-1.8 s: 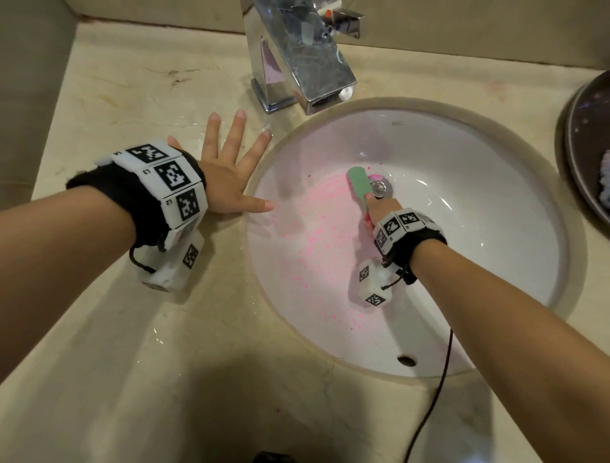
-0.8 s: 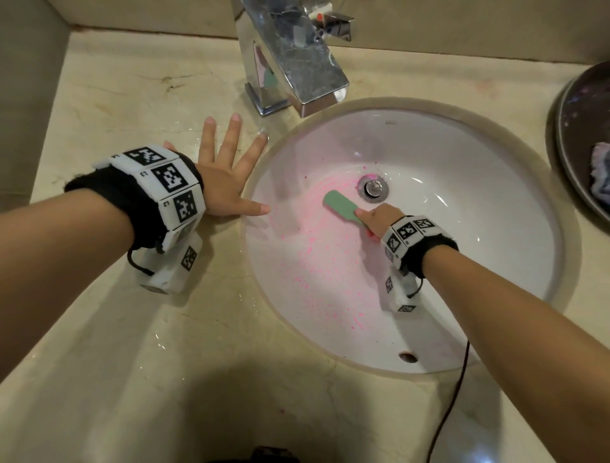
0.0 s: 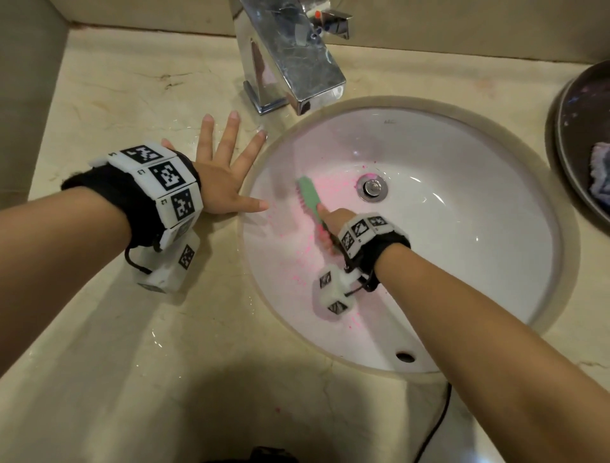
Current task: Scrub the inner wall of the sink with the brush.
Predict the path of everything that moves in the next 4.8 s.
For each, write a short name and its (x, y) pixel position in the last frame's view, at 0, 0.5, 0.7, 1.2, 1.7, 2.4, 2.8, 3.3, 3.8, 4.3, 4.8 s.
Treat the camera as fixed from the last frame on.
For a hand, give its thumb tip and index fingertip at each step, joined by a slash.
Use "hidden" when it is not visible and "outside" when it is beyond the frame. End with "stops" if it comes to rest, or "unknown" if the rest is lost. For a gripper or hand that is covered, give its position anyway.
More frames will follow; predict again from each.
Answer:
green scrub brush with pink bristles: (315, 207) (319, 190) (299, 195) (303, 193) (321, 187) (340, 192) (356, 196) (370, 210) (348, 220) (336, 204) (329, 208)
right hand: (317, 201)/(318, 226) (320, 187)/(312, 196) (303, 189)/(296, 200) (301, 190)/(299, 196) (320, 188)/(316, 189) (346, 196)/(350, 197) (361, 195)/(355, 205) (384, 213)/(382, 203) (362, 221)/(353, 206) (352, 209)/(347, 189) (348, 212)/(336, 199)

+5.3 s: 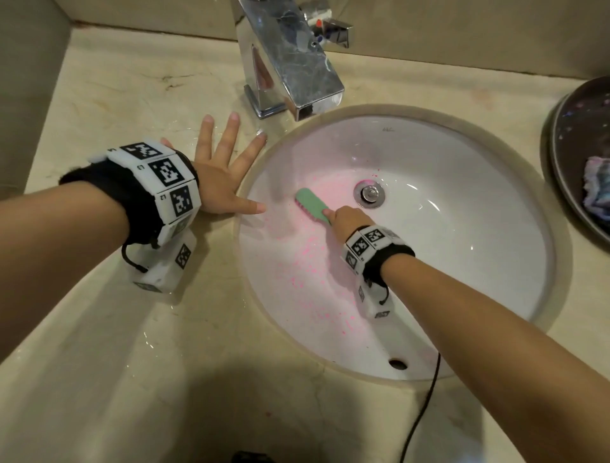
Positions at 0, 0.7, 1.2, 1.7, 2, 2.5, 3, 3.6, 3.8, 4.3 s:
green scrub brush with pink bristles: (322, 212) (337, 229) (326, 244) (321, 251) (345, 215) (341, 227) (339, 243) (337, 250) (330, 221) (380, 233)
right hand: (340, 222)/(326, 207) (344, 228)/(346, 235) (328, 237)/(346, 252) (328, 246)/(335, 259) (357, 218)/(352, 217) (347, 224)/(350, 231) (347, 240)/(345, 242) (340, 243)/(352, 249) (341, 226)/(339, 223) (387, 231)/(390, 238)

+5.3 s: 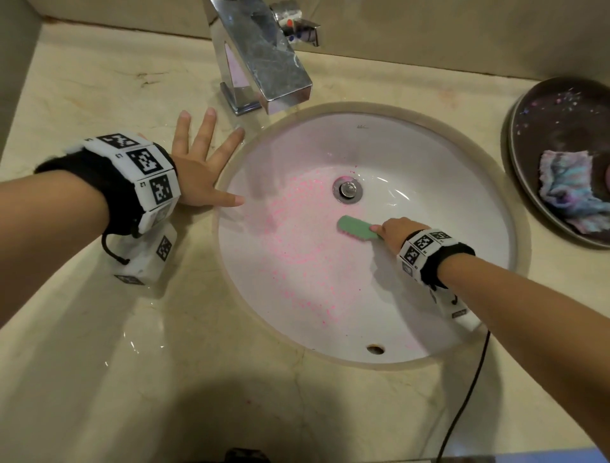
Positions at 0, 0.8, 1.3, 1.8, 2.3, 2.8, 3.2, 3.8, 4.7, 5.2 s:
green scrub brush with pink bristles: (369, 232) (374, 250) (374, 279) (367, 294) (384, 301) (395, 270) (430, 248) (354, 185) (374, 181) (380, 182)
right hand: (377, 228)/(381, 237) (375, 241)/(392, 246) (369, 269)/(382, 263) (359, 282)/(384, 276) (375, 292)/(403, 285) (394, 258)/(428, 262) (441, 253)/(437, 248) (360, 199)/(357, 182) (389, 194)/(387, 198) (391, 194)/(397, 201)

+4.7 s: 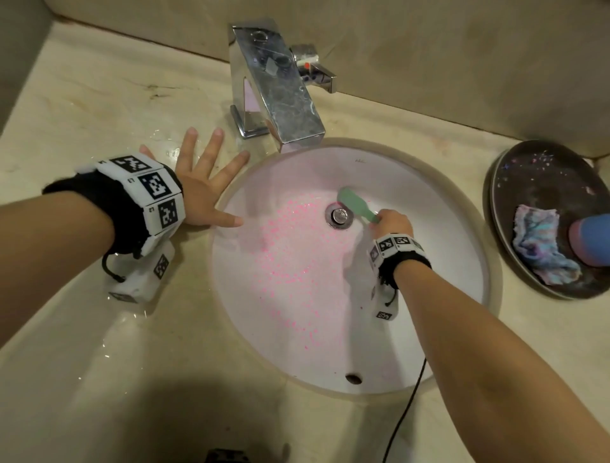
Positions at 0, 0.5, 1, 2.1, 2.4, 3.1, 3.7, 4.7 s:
green scrub brush with pink bristles: (365, 211) (371, 212) (378, 212) (355, 209) (313, 215) (313, 217) (290, 245) (316, 262)
left hand: (248, 220)/(245, 153) (248, 219)/(244, 149) (247, 220)/(242, 149) (267, 219)/(245, 148) (248, 219)/(243, 148) stops
right hand: (378, 224)/(375, 228) (380, 225)/(385, 232) (385, 225)/(392, 233) (357, 217)/(372, 227) (315, 219)/(324, 227) (313, 219)/(327, 232) (295, 249)/(314, 265) (318, 261)/(344, 268)

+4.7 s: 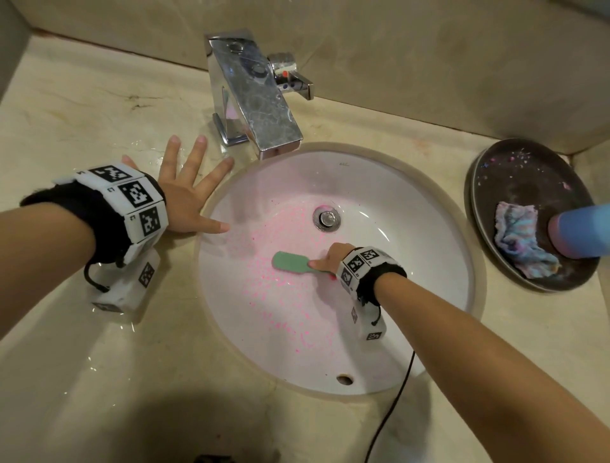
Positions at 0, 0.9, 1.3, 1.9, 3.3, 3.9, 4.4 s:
green scrub brush with pink bristles: (306, 265) (318, 273) (326, 261) (334, 270) (271, 248) (304, 219) (303, 221)
right hand: (308, 264)/(334, 271) (323, 270)/(348, 276) (329, 262)/(352, 272) (333, 266)/(359, 273) (280, 253)/(293, 270) (311, 231)/(309, 224) (310, 225)/(312, 219)

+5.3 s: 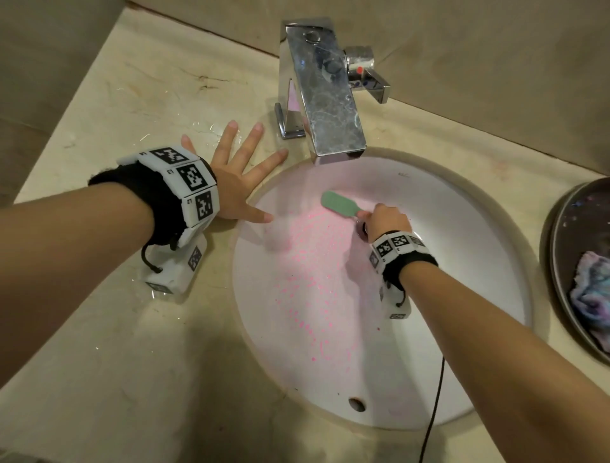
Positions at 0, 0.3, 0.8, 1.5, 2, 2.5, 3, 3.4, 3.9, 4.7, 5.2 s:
green scrub brush with pink bristles: (353, 210) (350, 216) (408, 225) (322, 239) (329, 255) (337, 274) (320, 294) (305, 319) (315, 330) (354, 315) (341, 305)
left hand: (277, 215)/(280, 148) (275, 217)/(279, 146) (278, 214)/(278, 146) (275, 213)/(279, 147) (277, 212)/(283, 148) (265, 245)/(264, 172) (250, 280)/(237, 210) (249, 274)/(237, 207) stops
right hand: (366, 214)/(376, 223) (362, 222)/(371, 238) (415, 228)/(426, 245) (330, 244)/(338, 257) (334, 258)/(345, 274) (344, 276)/(356, 287) (322, 289)/(344, 307) (309, 316)/(326, 332) (317, 320)/(333, 333) (363, 311)/(348, 306) (354, 306)/(350, 301)

